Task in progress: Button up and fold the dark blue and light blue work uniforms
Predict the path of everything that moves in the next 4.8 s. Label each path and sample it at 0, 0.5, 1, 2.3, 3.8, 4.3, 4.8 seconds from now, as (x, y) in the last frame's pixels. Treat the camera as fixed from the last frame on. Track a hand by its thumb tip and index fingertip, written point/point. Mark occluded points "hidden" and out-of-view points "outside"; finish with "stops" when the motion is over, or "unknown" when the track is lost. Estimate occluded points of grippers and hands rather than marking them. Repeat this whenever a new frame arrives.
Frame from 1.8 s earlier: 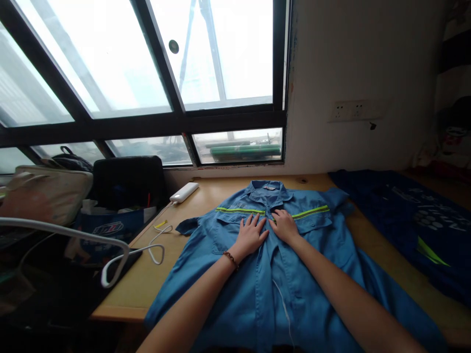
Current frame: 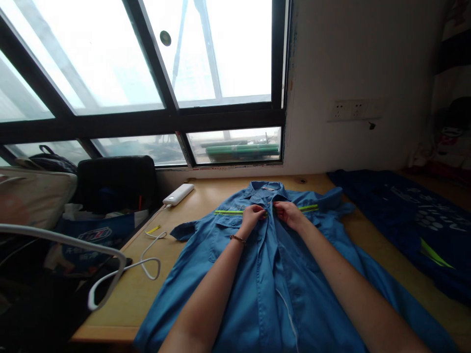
left hand: (266, 210)/(265, 211) (265, 209)/(263, 210) (264, 208)/(260, 209) (265, 211)/(261, 205) (271, 228)/(268, 229) (272, 229)/(268, 228) (267, 222)/(264, 225)
right hand: (275, 208)/(270, 208) (270, 211)/(264, 209) (268, 215)/(261, 212) (274, 214)/(266, 206) (280, 226)/(273, 222) (274, 226)/(270, 232) (266, 235)/(265, 226)

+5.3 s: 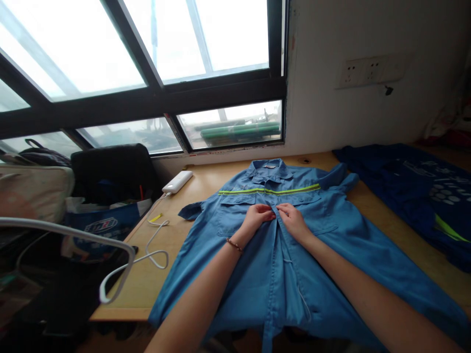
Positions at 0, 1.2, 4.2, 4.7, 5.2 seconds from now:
light blue work shirt: (276, 243) (281, 241) (287, 232) stops
right hand: (280, 210)/(273, 208) (280, 205)/(276, 204) (298, 200)/(291, 199) (284, 208)/(279, 209) (281, 212)/(282, 210)

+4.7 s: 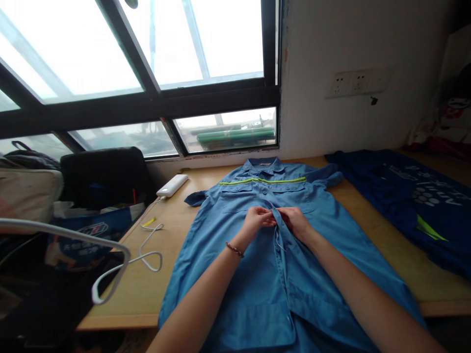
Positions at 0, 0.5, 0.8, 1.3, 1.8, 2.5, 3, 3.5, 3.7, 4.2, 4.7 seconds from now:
light blue work shirt: (278, 235) (277, 236) (277, 237) (276, 237) (277, 237) (274, 235) (273, 217) stops
left hand: (276, 213)/(272, 215) (272, 211)/(271, 215) (273, 211)/(267, 213) (272, 213)/(263, 209) (275, 218)/(272, 209) (272, 212)/(273, 207) (270, 195)/(274, 191) (273, 222)/(273, 218) (277, 224)/(274, 219) (275, 218)/(269, 219) (275, 218)/(271, 218)
right hand: (278, 210)/(272, 211) (274, 214)/(276, 213) (271, 218)/(275, 213) (271, 219)/(269, 209) (275, 218)/(269, 210) (280, 232)/(278, 231) (276, 221)/(282, 218) (291, 210)/(284, 214) (289, 208)/(282, 211) (282, 213)/(276, 214) (276, 214)/(273, 216)

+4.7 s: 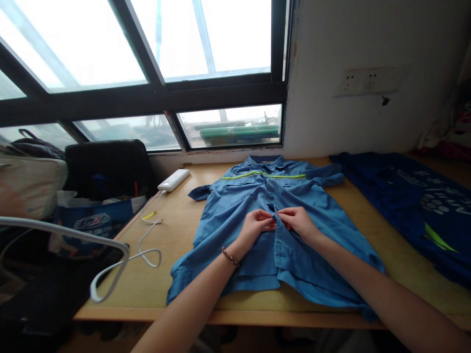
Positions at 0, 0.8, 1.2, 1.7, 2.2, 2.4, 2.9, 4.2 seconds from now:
left hand: (276, 219)/(272, 218) (274, 218)/(267, 215) (274, 219)/(265, 214) (277, 219)/(272, 209) (273, 210)/(275, 199) (275, 219)/(277, 202) (284, 238)/(277, 215) (285, 227)/(282, 226)
right hand: (277, 215)/(274, 217) (276, 224)/(274, 217) (274, 224)/(271, 214) (273, 232)/(275, 221) (282, 234)/(279, 234) (291, 229)/(286, 227) (296, 222)/(293, 217) (286, 224)/(284, 226)

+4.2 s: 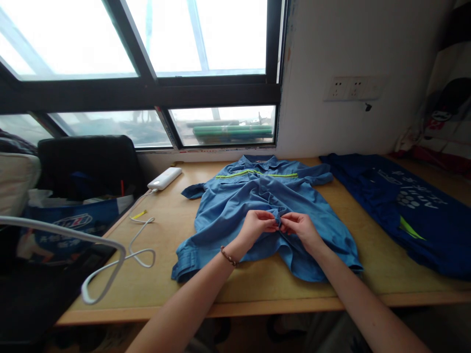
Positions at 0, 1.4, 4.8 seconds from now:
light blue work shirt: (270, 208) (268, 208) (272, 234)
left hand: (280, 221)/(277, 220) (274, 218)/(266, 213) (178, 176)/(187, 185)
right hand: (281, 218)/(279, 221) (275, 226)/(272, 214) (262, 206)/(262, 196)

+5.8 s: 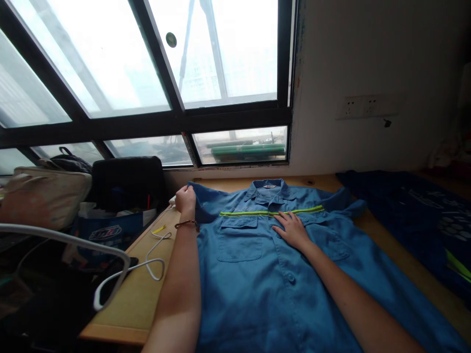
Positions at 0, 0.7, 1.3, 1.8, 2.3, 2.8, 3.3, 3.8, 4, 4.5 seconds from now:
left hand: (193, 187)/(193, 187) (215, 218)/(212, 205) (237, 208)/(233, 207) (244, 207)/(235, 201) (245, 206)/(235, 202) (244, 207)/(235, 202) (244, 207)/(234, 202) (245, 206)/(234, 200) (247, 203)/(237, 197) (248, 197)/(240, 193)

